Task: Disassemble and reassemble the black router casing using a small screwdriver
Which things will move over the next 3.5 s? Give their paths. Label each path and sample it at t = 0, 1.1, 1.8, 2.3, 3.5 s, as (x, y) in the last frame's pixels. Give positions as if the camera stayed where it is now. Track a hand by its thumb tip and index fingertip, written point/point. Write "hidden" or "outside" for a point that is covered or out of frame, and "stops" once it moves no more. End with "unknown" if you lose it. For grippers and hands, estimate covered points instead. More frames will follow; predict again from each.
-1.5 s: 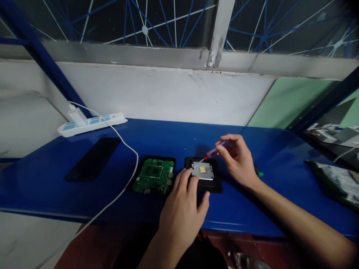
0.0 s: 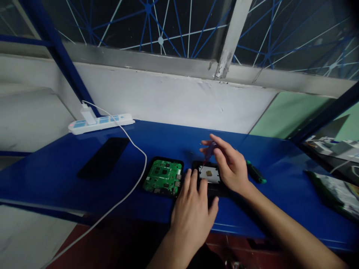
right hand: (216, 152)/(211, 135) (214, 156)/(212, 137) (210, 155)/(211, 138) (209, 156)/(209, 139) (217, 154)/(213, 135)

